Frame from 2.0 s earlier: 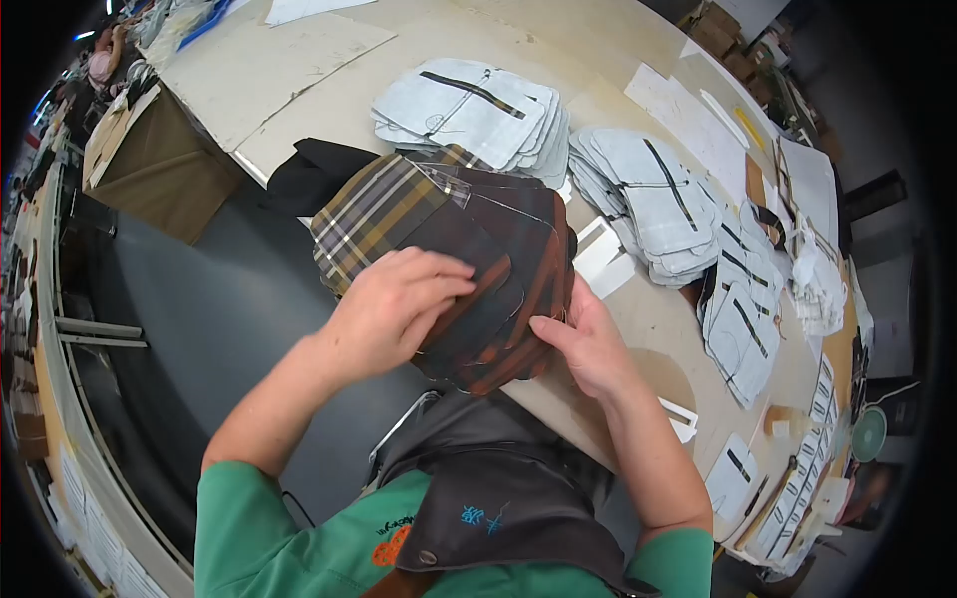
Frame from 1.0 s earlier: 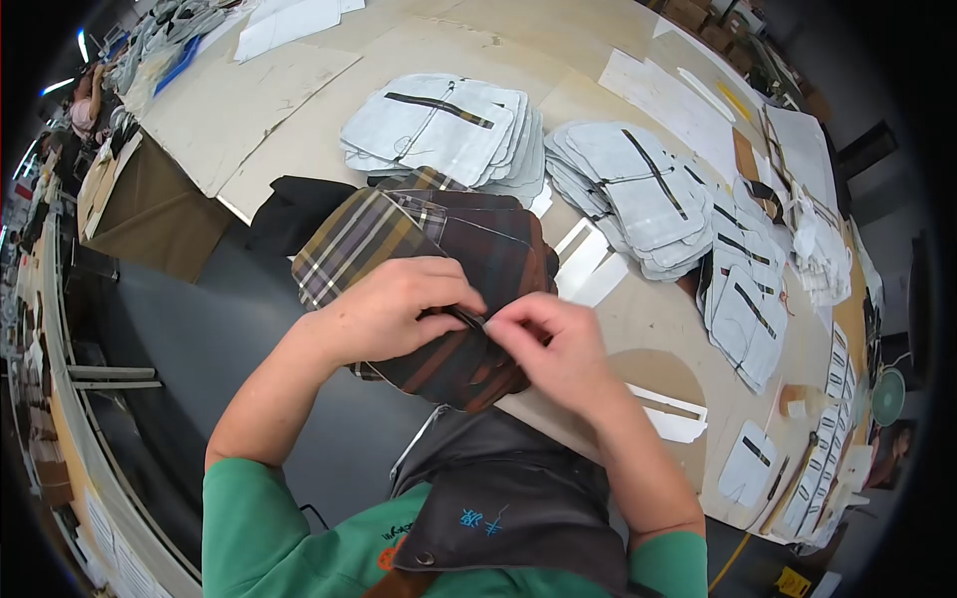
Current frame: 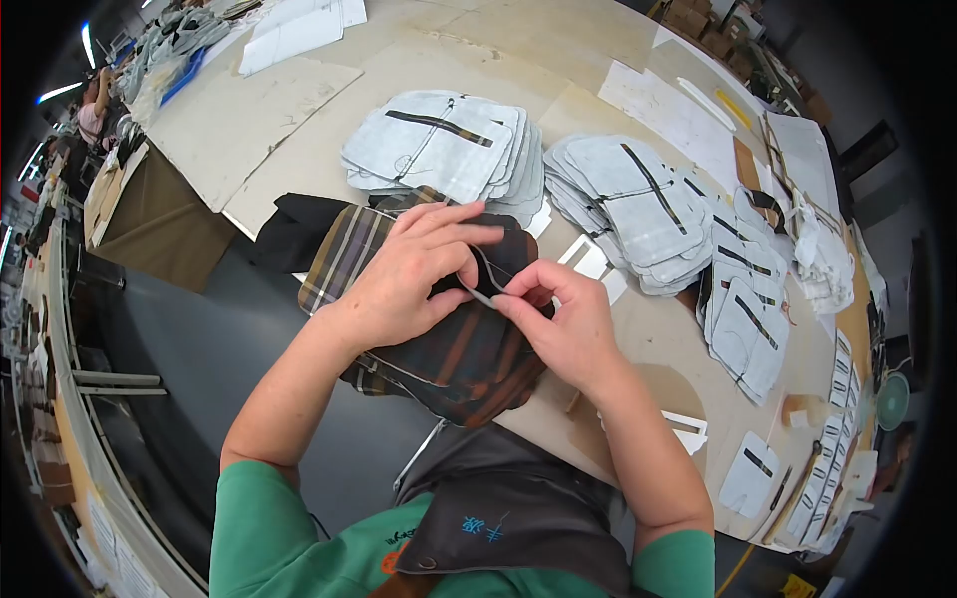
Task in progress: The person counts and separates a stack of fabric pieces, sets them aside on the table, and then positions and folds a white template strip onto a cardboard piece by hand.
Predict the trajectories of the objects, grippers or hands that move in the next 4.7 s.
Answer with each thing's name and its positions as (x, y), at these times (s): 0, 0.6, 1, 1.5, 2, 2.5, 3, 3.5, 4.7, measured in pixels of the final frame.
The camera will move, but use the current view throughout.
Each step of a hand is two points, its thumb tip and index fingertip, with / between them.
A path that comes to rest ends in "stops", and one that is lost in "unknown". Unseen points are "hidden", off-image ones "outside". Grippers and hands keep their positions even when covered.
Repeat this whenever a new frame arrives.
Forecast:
left hand: (459, 291)/(457, 281) (434, 328)/(463, 322) (453, 320)/(455, 317) (420, 337)/(438, 328) (438, 331)/(451, 306) (461, 315)/(452, 296) (425, 340)/(427, 321) (385, 357)/(395, 337) (427, 366)/(410, 351)
right hand: (501, 302)/(511, 298) (514, 313)/(530, 296) (503, 322)/(510, 319) (526, 285)/(543, 275) (510, 294)/(512, 290) (475, 338)/(493, 334) (521, 335)/(538, 326) (525, 367)/(543, 342) (479, 407)/(495, 362)

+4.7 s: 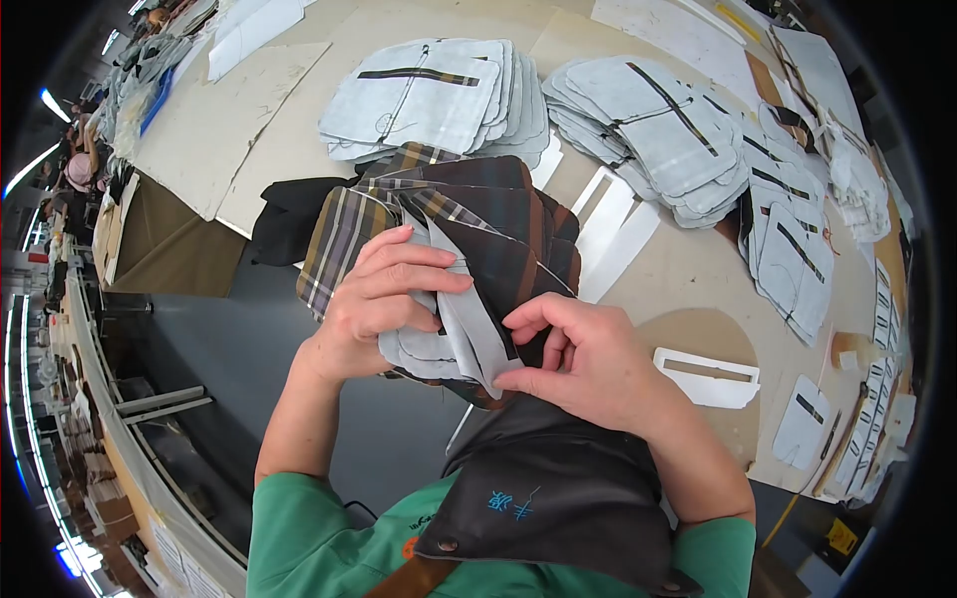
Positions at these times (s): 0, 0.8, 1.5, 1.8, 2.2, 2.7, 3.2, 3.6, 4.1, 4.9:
stack of plaid fabric pieces with grey backing: (441, 281) (440, 277) (446, 277) (453, 277) (442, 276) (445, 276) (436, 274) (446, 281) (444, 279) (426, 267)
left hand: (442, 343)/(417, 331) (455, 264)/(485, 242) (465, 286)/(472, 277) (461, 291)/(445, 287) (462, 288)/(466, 244) (448, 286)/(458, 266) (449, 271)/(439, 276) (441, 274)/(422, 288) (460, 259)/(453, 273) (393, 209)/(418, 227)
right hand: (504, 385)/(517, 329) (503, 311)/(510, 266) (517, 346)/(522, 336) (551, 258)/(548, 258) (513, 279)/(524, 274) (539, 248)/(548, 231) (516, 319)/(523, 305) (556, 281)/(572, 251) (524, 316)/(528, 312) (477, 309)/(484, 292)

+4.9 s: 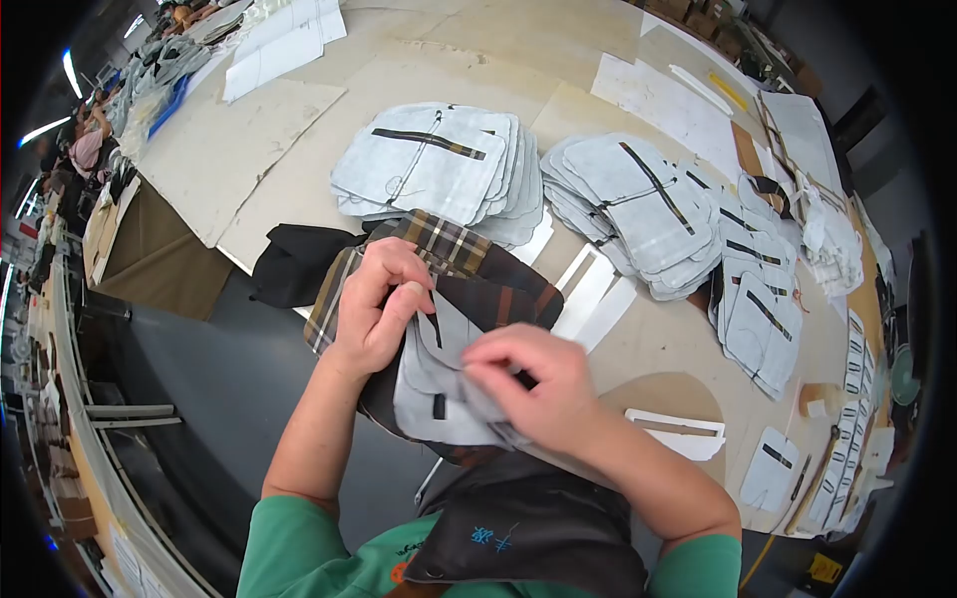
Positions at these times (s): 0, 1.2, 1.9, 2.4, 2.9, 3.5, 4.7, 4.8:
stack of plaid fabric pieces with grey backing: (431, 332) (441, 346) (441, 349) (445, 344) (443, 345) (435, 345) (441, 347) (443, 347)
left hand: (407, 278)/(424, 294) (438, 307)/(419, 342) (463, 337)/(458, 340) (454, 335)/(449, 344) (455, 334)/(433, 344) (455, 329)/(431, 336) (463, 338)/(456, 337) (464, 339)/(450, 340)
right hand: (473, 372)/(480, 358) (525, 375)/(530, 348) (515, 388)/(516, 356) (544, 361)/(553, 344) (491, 407)/(497, 397) (503, 357)/(514, 352) (524, 355)/(525, 342) (540, 342)/(545, 325)

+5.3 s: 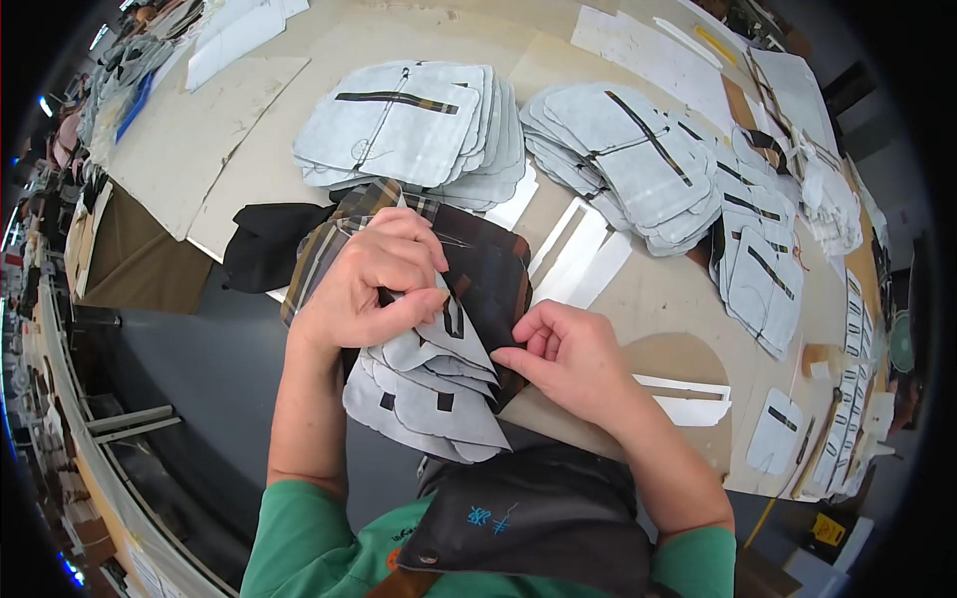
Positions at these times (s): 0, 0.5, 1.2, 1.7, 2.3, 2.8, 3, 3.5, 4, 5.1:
left hand: (422, 305)/(412, 317) (465, 338)/(463, 329) (449, 332)/(440, 334) (445, 334)/(437, 333) (437, 324)/(429, 321) (423, 322)/(460, 287) (415, 324)/(441, 313) (411, 325)/(432, 315) (411, 325)/(424, 314) (412, 319)/(431, 306)
right hand: (511, 356)/(523, 342) (500, 358)/(504, 337) (514, 320)/(526, 300) (507, 320)/(524, 318) (513, 305)/(519, 281) (466, 319)/(476, 316) (525, 261)/(525, 253) (515, 267)/(528, 263) (453, 285)/(468, 288) (526, 263)/(526, 253)

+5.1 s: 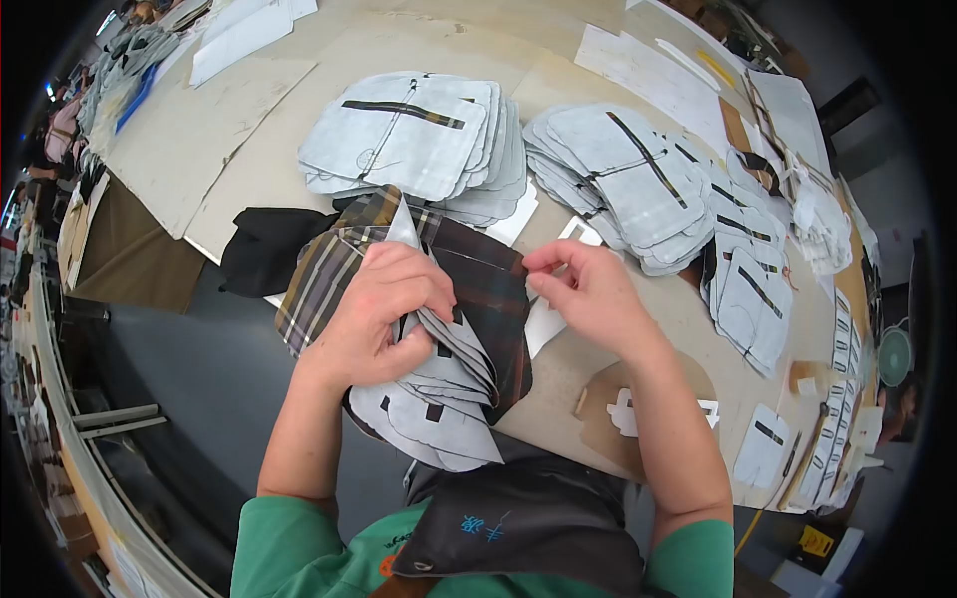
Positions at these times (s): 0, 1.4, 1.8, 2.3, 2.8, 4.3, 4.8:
stack of plaid fabric pieces with grey backing: (419, 329) (433, 337) (417, 333) (422, 333) (422, 332) (408, 333) (419, 352)
left hand: (413, 331)/(434, 319) (414, 329)/(442, 276) (397, 340)/(410, 324) (402, 338)/(416, 320) (404, 332)/(422, 312) (390, 330)/(401, 319) (405, 285)/(428, 287)
right hand: (525, 280)/(525, 269) (444, 314)/(454, 308) (519, 297)/(527, 295) (501, 288)/(515, 286) (516, 309)/(533, 307) (493, 328)/(509, 327) (439, 320)/(457, 326)

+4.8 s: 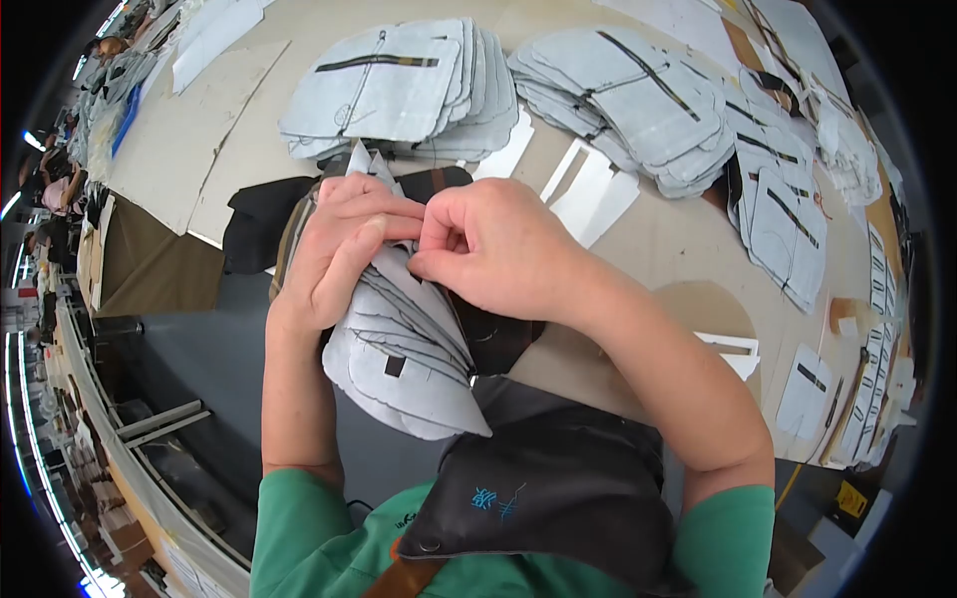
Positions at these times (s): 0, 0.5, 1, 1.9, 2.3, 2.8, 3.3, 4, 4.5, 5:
stack of plaid fabric pieces with grey backing: (407, 299) (392, 293) (375, 291) (397, 292) stops
left hand: (377, 228)/(412, 229) (365, 234)/(389, 266) (368, 235)/(393, 261) (382, 239)/(395, 263) (376, 242)/(384, 270) (393, 246)/(414, 246) (391, 251)/(400, 272) (396, 256)/(402, 261) stops
right hand: (426, 262)/(447, 266) (474, 240)/(486, 230) (460, 272)/(465, 255) (434, 232)/(446, 227) (510, 270)/(528, 254) (458, 270)/(471, 269) (510, 258)/(514, 241) (424, 266)/(452, 270) (486, 252)/(502, 243) (454, 234)/(462, 219)

